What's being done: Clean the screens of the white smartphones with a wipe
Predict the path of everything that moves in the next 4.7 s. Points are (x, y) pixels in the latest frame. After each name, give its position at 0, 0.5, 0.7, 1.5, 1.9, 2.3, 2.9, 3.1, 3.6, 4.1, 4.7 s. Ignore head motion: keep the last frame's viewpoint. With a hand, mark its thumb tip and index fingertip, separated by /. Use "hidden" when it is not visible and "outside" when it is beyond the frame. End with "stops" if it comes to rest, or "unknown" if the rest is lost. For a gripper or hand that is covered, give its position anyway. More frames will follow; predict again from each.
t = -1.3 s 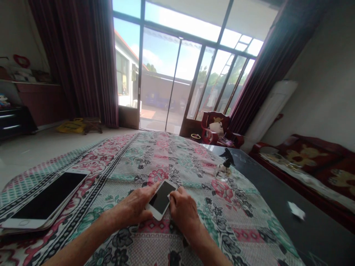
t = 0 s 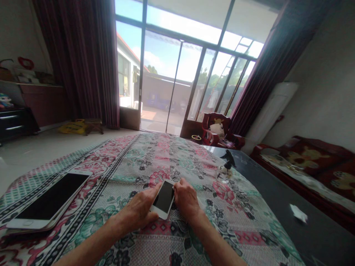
small white smartphone: (164, 199) (164, 198) (165, 198) (164, 198) (163, 193) (161, 199) (167, 188) (166, 190) (166, 195) (163, 196) (162, 196)
white wipe: (167, 203) (169, 197) hidden hidden hidden hidden hidden hidden (174, 189) (168, 193) (191, 222)
left hand: (152, 213)/(164, 182) (153, 213)/(165, 182) (153, 212)/(164, 183) (153, 213)/(164, 185) (153, 212)/(163, 182) (154, 212)/(163, 182) (157, 210)/(161, 175) (157, 210)/(161, 176) (156, 210)/(162, 177) (157, 213)/(162, 181) (157, 214)/(158, 182)
right hand: (176, 187)/(175, 191) (173, 198)/(172, 203) (176, 183)/(176, 188) (168, 184)/(168, 189) (162, 198)/(161, 204) (165, 185)/(163, 190) (159, 200)/(155, 203) (163, 203)/(158, 208) (178, 187)/(174, 190) (173, 192)/(167, 193) (178, 200)/(170, 200)

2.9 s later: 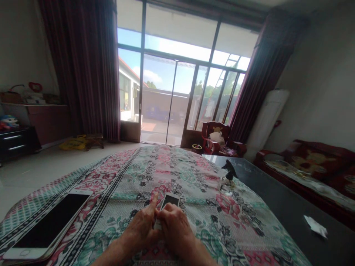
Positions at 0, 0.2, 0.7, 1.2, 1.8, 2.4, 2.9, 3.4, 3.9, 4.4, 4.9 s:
small white smartphone: (169, 204) (168, 207) (168, 212) (164, 213) stops
white wipe: hidden hidden (176, 205) (170, 210) (195, 242) (166, 215) (171, 211) (182, 244) (184, 245) (172, 224) (174, 224)
left hand: (159, 230)/(162, 191) (159, 230)/(162, 191) (158, 230)/(163, 192) (159, 234)/(164, 197) (160, 235)/(160, 198) (159, 233)/(160, 198) (159, 233)/(160, 197) (159, 233)/(161, 198) (159, 235)/(158, 207) (163, 230)/(158, 201) (164, 230)/(159, 201)
right hand: (161, 218)/(157, 222) (165, 222)/(160, 228) (180, 203)/(176, 207) (175, 209)/(169, 210) (180, 217)/(172, 218) (170, 212)/(165, 219) (173, 208)/(170, 213) (167, 216)/(164, 213) (170, 217)/(165, 218) (165, 192)/(164, 197) (166, 192)/(165, 199)

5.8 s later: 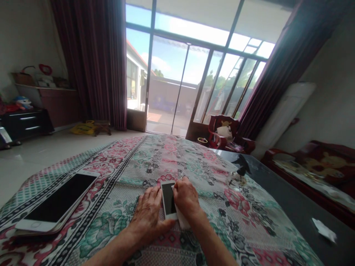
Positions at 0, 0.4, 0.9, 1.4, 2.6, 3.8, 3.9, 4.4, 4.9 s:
white wipe: (183, 220) (187, 224) (188, 221) (182, 213) (171, 192) (177, 205) (179, 209) (192, 193) (170, 200)
left hand: (171, 220)/(166, 190) (170, 221)/(165, 190) (170, 221)/(165, 190) (169, 221)/(164, 189) (171, 220)/(164, 190) (171, 222)/(163, 190) (171, 222)/(164, 190) (168, 221)/(166, 190) (166, 229)/(166, 192)
right hand: (176, 187)/(174, 190) (178, 193)/(176, 193) (178, 191)/(177, 192) (178, 182)/(175, 187) (176, 195)/(170, 195) (182, 209)/(175, 212) (183, 216)/(176, 219) (166, 183)/(164, 188) (173, 207)/(167, 210)

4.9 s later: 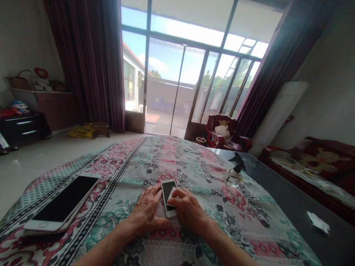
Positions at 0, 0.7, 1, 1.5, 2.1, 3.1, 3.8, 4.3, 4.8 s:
small white smartphone: (169, 196) (171, 197) (174, 199) (171, 205) (169, 204) (167, 205) (161, 193) stops
white wipe: (170, 198) (179, 206) (185, 194) (186, 199) hidden hidden hidden (184, 197) (185, 196)
left hand: (167, 225)/(166, 190) (165, 226)/(166, 190) (153, 209)/(173, 188) (163, 213)/(183, 198) (161, 211)/(181, 199) (158, 210)/(178, 203) (167, 187)/(158, 173) (160, 207)/(173, 180) (167, 206)/(172, 191)
right hand: (173, 204)/(167, 208) (185, 207)/(179, 210) (191, 195)/(184, 193) (189, 195)/(186, 198) (188, 197)/(187, 201) (188, 195)/(184, 198) (188, 196)/(184, 199) (187, 196)/(183, 199) (187, 197)/(185, 192)

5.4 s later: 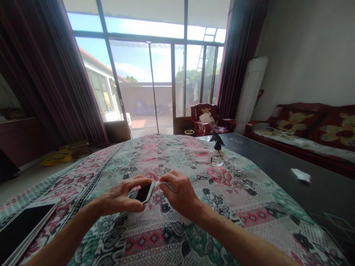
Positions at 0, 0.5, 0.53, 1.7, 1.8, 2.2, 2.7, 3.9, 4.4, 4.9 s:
small white smartphone: (143, 194) (144, 194) (144, 194) (138, 198) (143, 191) stops
white wipe: (164, 185) (177, 222) (176, 224) (165, 216) (166, 207) (158, 199) (161, 198) (159, 166) (158, 167) (157, 170)
left hand: (145, 205)/(156, 185) (144, 208)/(157, 182) (143, 207)/(156, 182) (143, 199)/(154, 177) (146, 191)/(156, 171) (146, 185)/(154, 165) (145, 191)/(155, 167) stops
right hand: (162, 183)/(159, 183) (156, 188)/(151, 190) (154, 190)/(150, 191) (150, 177)/(146, 179) (153, 172)/(150, 172) (152, 165)/(152, 168) (155, 167)/(155, 167) (157, 167)/(153, 164) (158, 166)/(153, 168) (156, 168)/(150, 171)

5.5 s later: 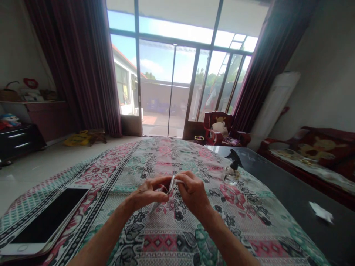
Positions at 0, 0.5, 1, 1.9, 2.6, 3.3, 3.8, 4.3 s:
white wipe: (179, 182) (181, 178) (173, 193) (182, 186) (180, 191) (179, 189) (179, 188) (178, 186)
right hand: (179, 181)/(172, 181) (181, 179)/(178, 176) (175, 190)/(170, 190) (179, 183)/(177, 184) (178, 190)/(172, 189) (180, 188)/(173, 185) stops

